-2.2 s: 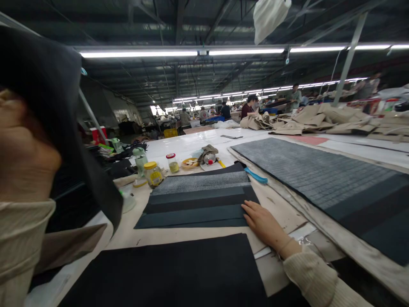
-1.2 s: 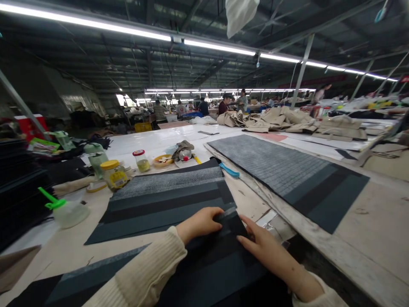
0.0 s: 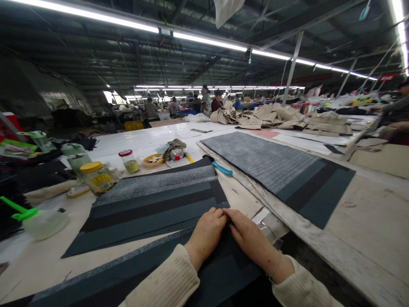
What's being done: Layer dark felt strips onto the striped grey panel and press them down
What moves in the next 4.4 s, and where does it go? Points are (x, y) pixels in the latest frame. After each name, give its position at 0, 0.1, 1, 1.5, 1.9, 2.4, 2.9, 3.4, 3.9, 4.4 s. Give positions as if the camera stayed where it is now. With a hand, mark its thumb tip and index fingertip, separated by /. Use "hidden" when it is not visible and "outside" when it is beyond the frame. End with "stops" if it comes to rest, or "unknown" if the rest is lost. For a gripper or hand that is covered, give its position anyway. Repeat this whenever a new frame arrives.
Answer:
dark fabric panel with striped backing: (141, 269) (143, 269) (165, 290) (152, 298) (154, 299) (154, 300) (152, 296) (156, 295) (157, 295) (151, 301)
left hand: (224, 222)/(229, 221) (223, 221)/(227, 222) (192, 236)/(200, 234) (176, 242)/(184, 240) (166, 248)/(174, 246) (148, 260)/(156, 256) (121, 274)/(132, 268) (88, 287)/(103, 281) (46, 306)/(68, 297) outside
right hand: (235, 225)/(222, 211) (234, 225)/(220, 212) (219, 231)/(215, 232) (201, 239)/(200, 241) (187, 245)/(185, 251) (164, 256)/(164, 260) (135, 272)/(139, 272) (106, 287)/(110, 285) (76, 300)/(77, 302) outside

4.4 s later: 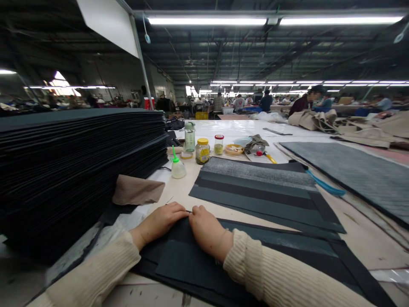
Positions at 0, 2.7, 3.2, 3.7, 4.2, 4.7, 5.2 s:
dark fabric panel with striped backing: (233, 260) (195, 238) stops
folded brown cloth: (137, 190) (137, 190) (142, 192) (181, 180) (162, 188) (161, 192) (164, 197)
squeeze bottle with green nozzle: (178, 168) (178, 168) (178, 168) (178, 168) (178, 168) (179, 166) (186, 164)
left hand: (180, 216)/(189, 218) (134, 210)/(136, 207) (135, 182)/(140, 178) (171, 174)/(172, 170) (155, 170)/(156, 171) (150, 170)/(153, 170) (153, 173)/(156, 174)

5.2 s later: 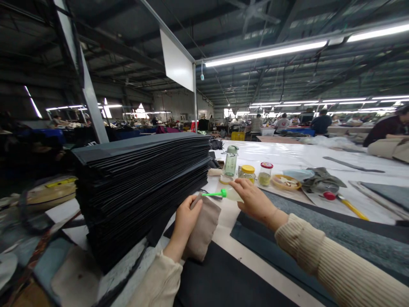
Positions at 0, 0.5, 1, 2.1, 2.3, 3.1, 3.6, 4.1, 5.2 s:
folded brown cloth: (203, 227) (203, 229) (203, 227) (285, 285) outside outside outside outside outside
squeeze bottle with green nozzle: (233, 194) (232, 188) (225, 197) (224, 203) stops
left hand: (201, 201)/(201, 201) (203, 202)/(203, 203) (201, 201)/(201, 200) outside/(352, 296) outside outside outside outside outside
right hand: (243, 200)/(229, 184) (241, 190)/(228, 180) (224, 208)/(223, 192) unknown

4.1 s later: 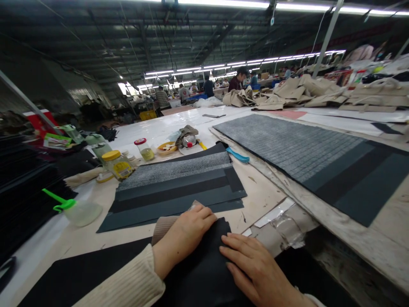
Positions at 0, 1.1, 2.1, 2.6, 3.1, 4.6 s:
folded brown cloth: (176, 223) (176, 217) (167, 226) (184, 221) (70, 274) (84, 265)
left hand: (210, 225)/(217, 224) (209, 222)/(211, 224) (197, 235)/(205, 232) (217, 228)/(219, 229) (123, 269)/(139, 250) outside
right hand: (234, 264)/(220, 251) (235, 264)/(220, 251) (234, 265)/(219, 253) (234, 265)/(218, 253) (209, 298)/(195, 278) unknown

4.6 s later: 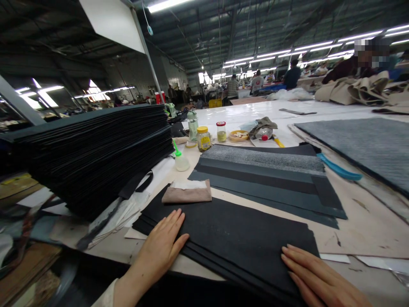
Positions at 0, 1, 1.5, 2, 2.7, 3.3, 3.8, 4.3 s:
dark fabric panel with striped backing: (259, 177) (259, 177) (259, 177) (259, 177) (243, 170) (244, 169) (240, 170) (233, 171)
folded brown cloth: (187, 192) (187, 192) (189, 187) (177, 172) stops
left hand: (188, 237)/(189, 217) (207, 246)/(215, 232) (182, 198)/(192, 192) (191, 176)/(196, 172) (287, 178)/(292, 180) (292, 178)/(289, 185) unknown

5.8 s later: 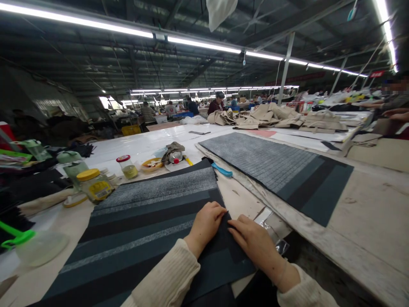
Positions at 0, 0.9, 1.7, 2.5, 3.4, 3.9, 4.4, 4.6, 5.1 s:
dark fabric panel with striped backing: (150, 260) (144, 259) (150, 271) (147, 276) (148, 280) (148, 277) (148, 279) (147, 276) (145, 279)
left hand: (222, 214)/(228, 214) (212, 218)/(218, 219) (194, 230)/(200, 228) (173, 238)/(180, 236) (143, 250)/(152, 248) (123, 259)/(133, 256) (98, 267)/(111, 264) (82, 273)/(97, 268) (56, 284)/(75, 278)
right hand: (232, 229)/(227, 224) (229, 224)/(216, 212) (212, 229)/(206, 230) (190, 236)/(189, 239) (157, 252)/(157, 253) (137, 259)/(138, 259) (118, 267)/(118, 268) (112, 266)/(113, 270) (88, 278)/(88, 279)

